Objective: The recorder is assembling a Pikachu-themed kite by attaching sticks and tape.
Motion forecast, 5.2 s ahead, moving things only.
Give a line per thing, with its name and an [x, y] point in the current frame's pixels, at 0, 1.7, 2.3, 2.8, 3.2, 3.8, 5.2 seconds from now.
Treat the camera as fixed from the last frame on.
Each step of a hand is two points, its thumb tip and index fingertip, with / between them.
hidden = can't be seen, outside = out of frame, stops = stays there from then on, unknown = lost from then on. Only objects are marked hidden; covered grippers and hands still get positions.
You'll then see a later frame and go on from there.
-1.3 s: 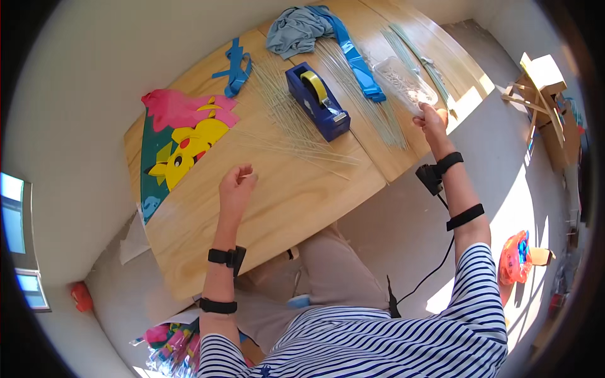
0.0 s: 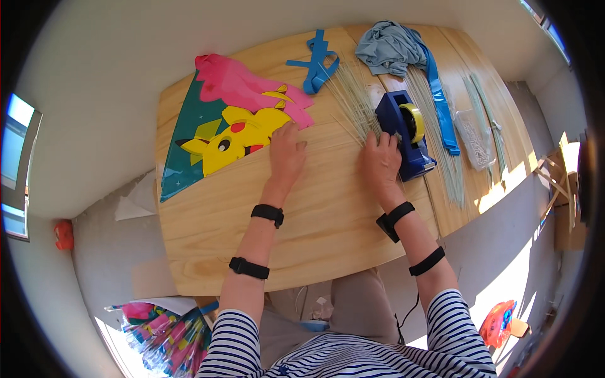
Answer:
Pikachu kite sheet: [232, 128] [225, 120] [227, 124] [217, 127] [230, 174] [274, 229] [271, 280]
left hand: [302, 142]/[296, 122] [235, 143]/[232, 144] [242, 146]/[237, 143] [230, 142]/[225, 143] [244, 224]/[246, 215] [305, 289]/[303, 280] [246, 347]/[245, 330]
right hand: [371, 148]/[372, 139] [252, 170]/[239, 145] [248, 161]/[239, 139] [253, 179]/[247, 155] [265, 156]/[258, 141] [336, 210]/[336, 211] [300, 329]/[294, 273]

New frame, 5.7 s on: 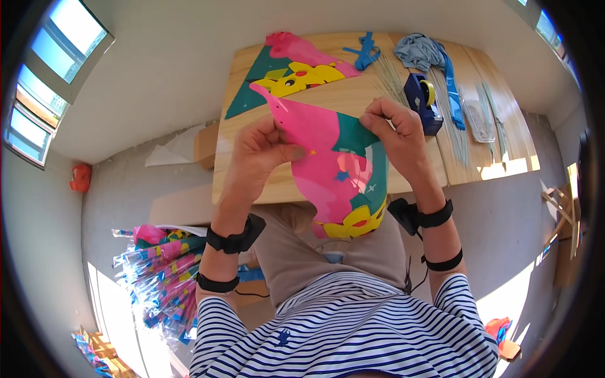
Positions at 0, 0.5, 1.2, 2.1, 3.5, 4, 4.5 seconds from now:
Pikachu kite sheet: [338, 170] [344, 175] [314, 118] [316, 131] [315, 151] [317, 152] [314, 176]
left hand: [304, 154]/[304, 124] [331, 155]/[326, 136] [185, 122]/[181, 121] [187, 129]/[182, 127] [284, 183]/[277, 157] [288, 193]/[282, 167] [319, 248]/[321, 226]
right hand: [367, 119]/[370, 121] [338, 136]/[345, 121] [461, 134]/[463, 129] [453, 150]/[453, 150] [345, 198]/[348, 175] [352, 194]/[358, 175] [345, 192]/[351, 171]

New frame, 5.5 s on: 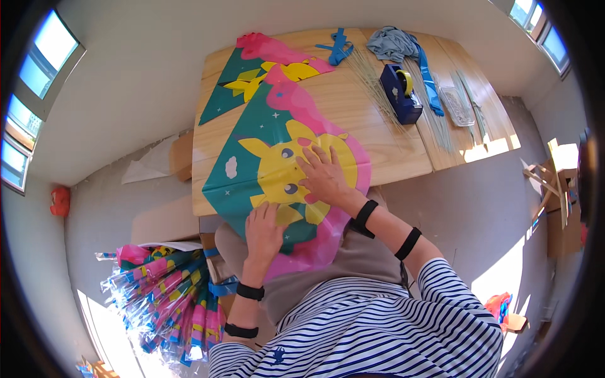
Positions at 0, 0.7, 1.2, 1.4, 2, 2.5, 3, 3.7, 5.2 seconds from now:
Pikachu kite sheet: [288, 175] [299, 155] [302, 163] [309, 171] stops
left hand: [287, 228]/[280, 208] [304, 242]/[301, 233] [275, 208]/[260, 181] [279, 223]/[267, 195] [301, 222]/[289, 190] [295, 220]/[281, 192] [294, 211]/[280, 185] [292, 212]/[281, 186] [278, 209]/[268, 188]
right hand: [303, 181]/[303, 156] [333, 178]/[340, 152] [366, 191]/[375, 164] [375, 193]/[384, 170] [333, 204]/[341, 175] [307, 214]/[310, 184] [304, 205]/[308, 176] [296, 213]/[296, 183] [321, 208]/[330, 179]

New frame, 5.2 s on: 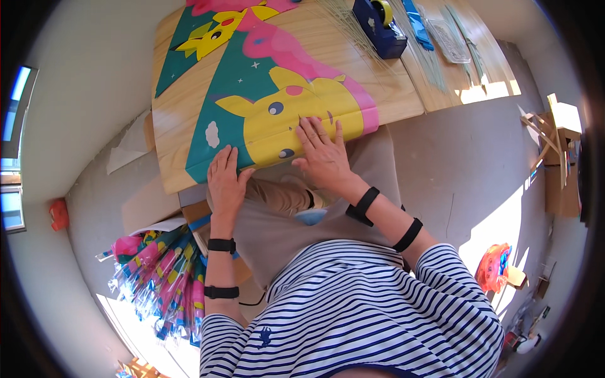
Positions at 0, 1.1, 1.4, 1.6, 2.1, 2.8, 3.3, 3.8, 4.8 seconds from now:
thin pale kite stick: hidden hidden hidden hidden hidden [417, 53] [273, 135] [275, 134] [281, 132]
left hand: [249, 170]/[234, 149] [241, 174]/[230, 156] [241, 176]/[232, 158] [240, 177]/[231, 158] [246, 178]/[237, 160] [244, 175]/[235, 159] [228, 152]/[226, 140] [243, 147]/[242, 143] [245, 143]/[246, 142]
right hand: [297, 163]/[302, 128] [421, 79]/[422, 77] [419, 80]/[419, 78] [424, 79]/[424, 76] [420, 77]/[420, 77] [429, 75]/[430, 75] [365, 132]/[364, 130] [340, 120]/[339, 117] [348, 119]/[350, 113]

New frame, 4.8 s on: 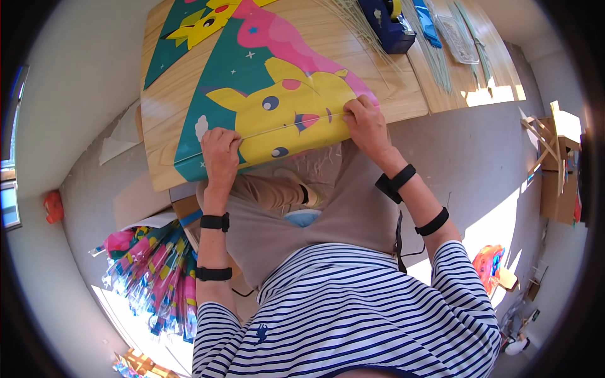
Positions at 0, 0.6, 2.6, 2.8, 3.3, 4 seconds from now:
left hand: [236, 139]/[237, 139] [237, 140]/[236, 139] [240, 139]/[239, 140] [240, 140]/[238, 140] [234, 154]/[233, 152] [275, 149]/[276, 147]
right hand: [347, 116]/[349, 110] [347, 110]/[349, 108] [341, 110]/[351, 108] [343, 110]/[351, 109] [426, 82]/[431, 83] [437, 74]/[435, 75]

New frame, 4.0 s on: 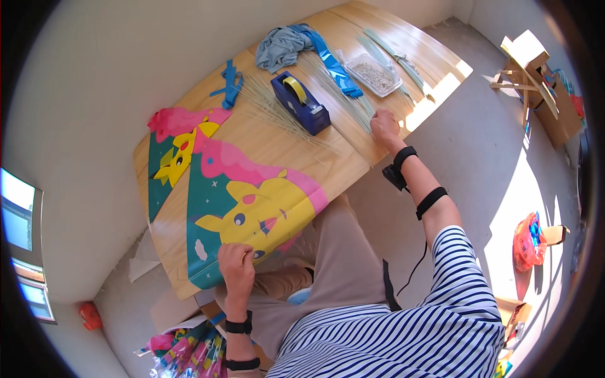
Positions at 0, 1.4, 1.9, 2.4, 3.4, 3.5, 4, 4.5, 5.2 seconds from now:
thin pale kite stick: [253, 236] [249, 210] [246, 232] [268, 212] [357, 179] [346, 166] [321, 134] [365, 193] [370, 188]
strip of clear tape: hidden hidden hidden [318, 107] [379, 193] [379, 187] [388, 187] [387, 207] [381, 193]
left hand: [251, 253]/[250, 252] [241, 204]/[243, 206] [240, 229]/[241, 229] [264, 209]/[266, 210] [348, 167]/[348, 167] [336, 152]/[337, 150] [309, 121]/[308, 119] [355, 175]/[354, 177] [365, 180]/[365, 182]
right hand: [375, 118]/[374, 119] [348, 179]/[346, 179] [317, 100]/[322, 102] [323, 98]/[326, 103] [430, 251]/[430, 253] [431, 251]/[431, 253] [450, 261]/[452, 260] [435, 266]/[436, 263] [434, 266]/[435, 263]

